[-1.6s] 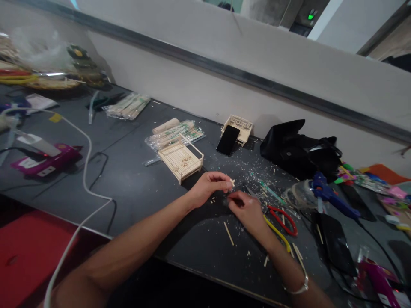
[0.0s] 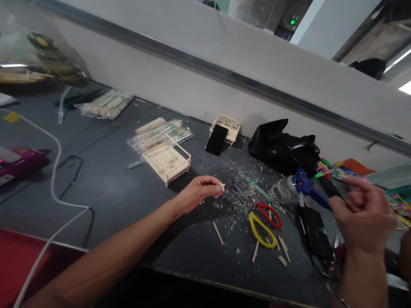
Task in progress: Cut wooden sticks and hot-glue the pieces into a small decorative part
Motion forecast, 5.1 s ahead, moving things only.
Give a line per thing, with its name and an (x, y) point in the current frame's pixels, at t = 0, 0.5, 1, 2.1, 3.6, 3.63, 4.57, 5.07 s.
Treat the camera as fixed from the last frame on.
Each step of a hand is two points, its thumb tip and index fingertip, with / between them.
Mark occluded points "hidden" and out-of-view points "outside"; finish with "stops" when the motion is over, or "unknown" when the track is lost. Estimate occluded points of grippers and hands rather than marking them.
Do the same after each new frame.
blue hot glue gun: (308, 187) (281, 196) (256, 203) (256, 204) (256, 203) (256, 203) (314, 189) (308, 187)

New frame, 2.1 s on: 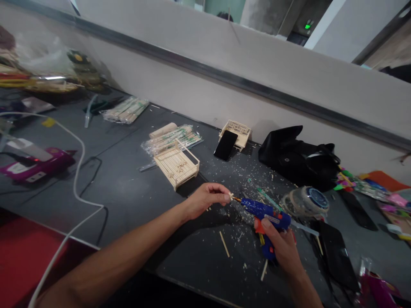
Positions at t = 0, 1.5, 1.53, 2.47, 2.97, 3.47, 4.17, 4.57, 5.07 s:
blue hot glue gun: (266, 216) (266, 215) (266, 215) (335, 204) (327, 201) stops
right hand: (261, 216)/(253, 227) (262, 217)/(256, 229) (262, 217)/(256, 230) (331, 195)/(321, 200) (330, 200)/(349, 218) (259, 221)/(257, 219) (245, 205)/(242, 201) (240, 210)/(238, 205) (239, 208)/(237, 205)

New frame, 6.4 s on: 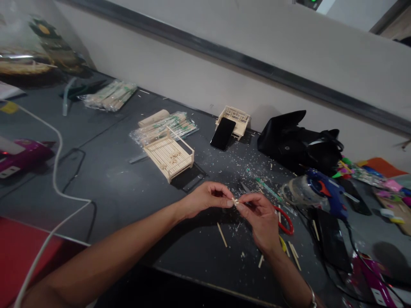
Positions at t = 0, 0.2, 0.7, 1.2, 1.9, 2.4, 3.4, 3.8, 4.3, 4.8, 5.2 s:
small cross-shaped wooden ornament: (234, 201) (234, 201) (235, 201) (234, 200) (235, 201) (235, 202) (230, 186) (230, 184) (233, 190) (226, 178) (226, 177)
scissors with red and yellow handles: (283, 222) (283, 222) (283, 222) (283, 222) (283, 222) (283, 222) (283, 222) (283, 222) (283, 222) (264, 218) (264, 218)
tiny cut wooden stick piece: (237, 202) (237, 202) (237, 202) (236, 201) (236, 201) (236, 202) (232, 187) (232, 185) (234, 192) (227, 180) (227, 179)
left hand: (236, 206)/(233, 202) (237, 205)/(233, 201) (236, 205)/(233, 202) (237, 204)/(233, 200) (238, 204)/(233, 201) (236, 205)/(233, 202) (233, 189)/(228, 187) (233, 188)/(229, 185) (237, 201)/(230, 190) (230, 189)/(225, 180) (230, 189)/(224, 178)
right hand: (236, 204)/(242, 203) (236, 204)/(241, 203) (238, 203)/(241, 201) (237, 202)/(237, 198) (237, 201)/(240, 201) (237, 202)/(240, 202) (245, 195)/(248, 195) (238, 198)/(240, 196) (233, 199)/(236, 197) (276, 215)/(272, 201) (274, 229)/(267, 209)

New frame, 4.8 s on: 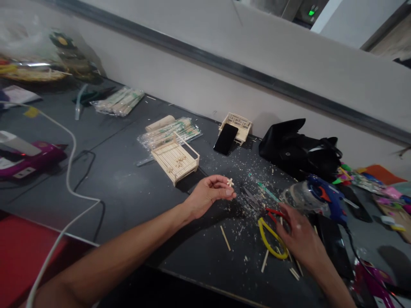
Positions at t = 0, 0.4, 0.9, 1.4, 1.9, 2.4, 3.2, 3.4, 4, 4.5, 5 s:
scissors with red and yellow handles: (266, 222) (267, 222) (269, 238) (247, 217) stops
left hand: (234, 193)/(228, 184) (234, 193)/(228, 182) (234, 193)/(228, 181) (234, 196)/(229, 183) (233, 197)/(229, 184) (233, 199)/(229, 186) stops
right hand: (277, 220)/(274, 206) (276, 234)/(269, 214) (260, 234)/(261, 219) (241, 219)/(245, 210) (241, 216)/(246, 206) (241, 216)/(245, 206) (247, 217)/(244, 206) (246, 217)/(243, 203) (241, 216)/(243, 202) stops

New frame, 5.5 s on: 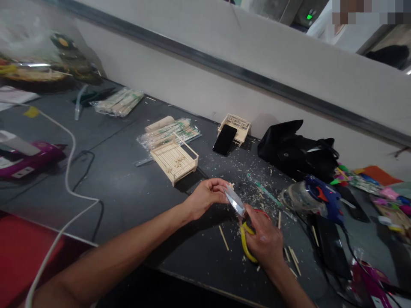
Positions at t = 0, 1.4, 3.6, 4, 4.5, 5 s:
blue hot glue gun: (326, 193) (326, 193) (326, 199) (304, 203) (266, 206) (261, 210)
scissors with red and yellow handles: (245, 218) (288, 231) stops
left hand: (233, 202)/(229, 188) (236, 203)/(231, 190) (232, 192)/(228, 191) (232, 191)/(228, 190) (229, 184)/(225, 185) (233, 189)/(228, 191)
right hand: (248, 219)/(241, 206) (238, 203)/(237, 207) (330, 204)/(325, 214) (301, 215)/(295, 212) (263, 207)/(251, 218) (258, 212)/(245, 226)

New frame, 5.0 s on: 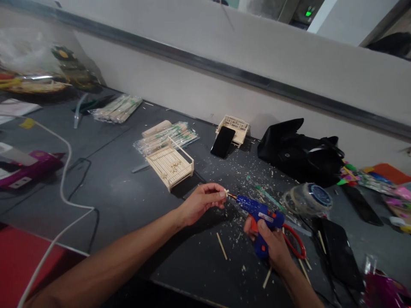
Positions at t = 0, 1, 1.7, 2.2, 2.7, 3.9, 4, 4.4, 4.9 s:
small cross-shaped wooden ornament: (227, 192) (227, 193) (226, 191) (226, 190) (226, 191) (230, 198) stops
blue hot glue gun: (261, 216) (261, 215) (267, 217) (355, 208) (334, 201) stops
left hand: (229, 194)/(225, 196) (230, 195)/(225, 196) (229, 194)/(224, 195) (228, 194)/(223, 193) (229, 194)/(223, 194) (233, 201)/(229, 201) stops
right hand: (257, 219)/(245, 232) (254, 219)/(252, 240) (265, 219)/(250, 232) (345, 187)/(338, 210) (351, 214)/(355, 208) (247, 201)/(245, 211) (247, 200)/(243, 208) (239, 206)/(239, 202) (239, 205)/(240, 205)

